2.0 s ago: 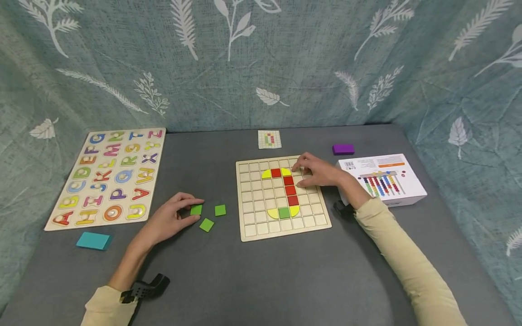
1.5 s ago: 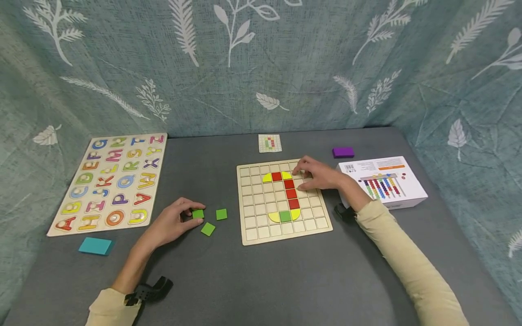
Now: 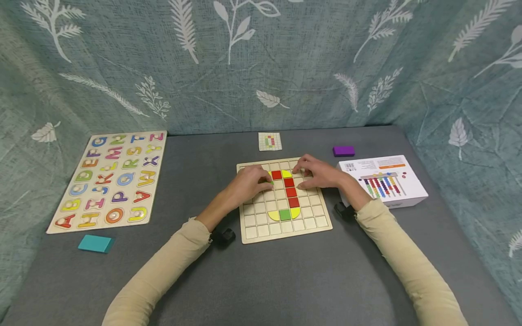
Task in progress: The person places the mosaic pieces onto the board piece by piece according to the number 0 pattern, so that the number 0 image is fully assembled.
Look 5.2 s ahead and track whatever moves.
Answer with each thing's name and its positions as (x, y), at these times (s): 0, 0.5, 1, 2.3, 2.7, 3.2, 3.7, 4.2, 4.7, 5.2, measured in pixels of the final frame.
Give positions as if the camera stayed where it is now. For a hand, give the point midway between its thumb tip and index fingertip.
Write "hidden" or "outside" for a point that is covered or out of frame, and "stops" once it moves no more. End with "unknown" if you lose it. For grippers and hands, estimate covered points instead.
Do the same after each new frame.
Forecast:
left hand: (263, 185) (262, 187) (262, 188) (193, 209) (196, 210) (196, 215) (201, 216) (204, 222) (202, 225) (200, 217)

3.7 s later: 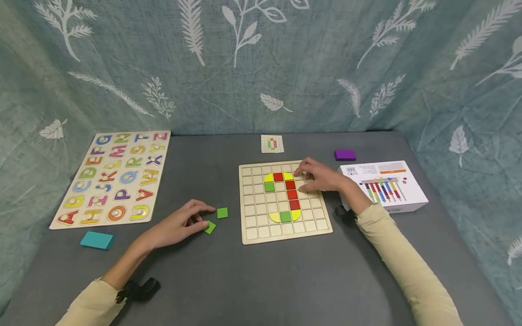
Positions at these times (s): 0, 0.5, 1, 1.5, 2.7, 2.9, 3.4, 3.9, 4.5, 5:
green square mosaic tile: (210, 227) (210, 227) (208, 224) (206, 218) (208, 216) (211, 213) (235, 204) (270, 198) stops
left hand: (203, 216) (205, 222) (204, 225) (202, 217) (204, 214) (206, 214) (229, 204) (263, 200) (266, 199) (266, 197)

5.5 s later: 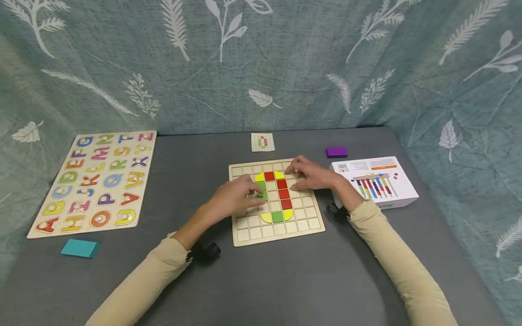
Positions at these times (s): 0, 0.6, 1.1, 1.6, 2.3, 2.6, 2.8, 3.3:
green square mosaic tile: (213, 214) (213, 214) (213, 214) (213, 214) (213, 214) (213, 214) (213, 214) (234, 212)
left hand: (253, 198) (209, 205) (207, 207) (207, 210) (209, 213) (208, 212) (207, 213) (228, 212)

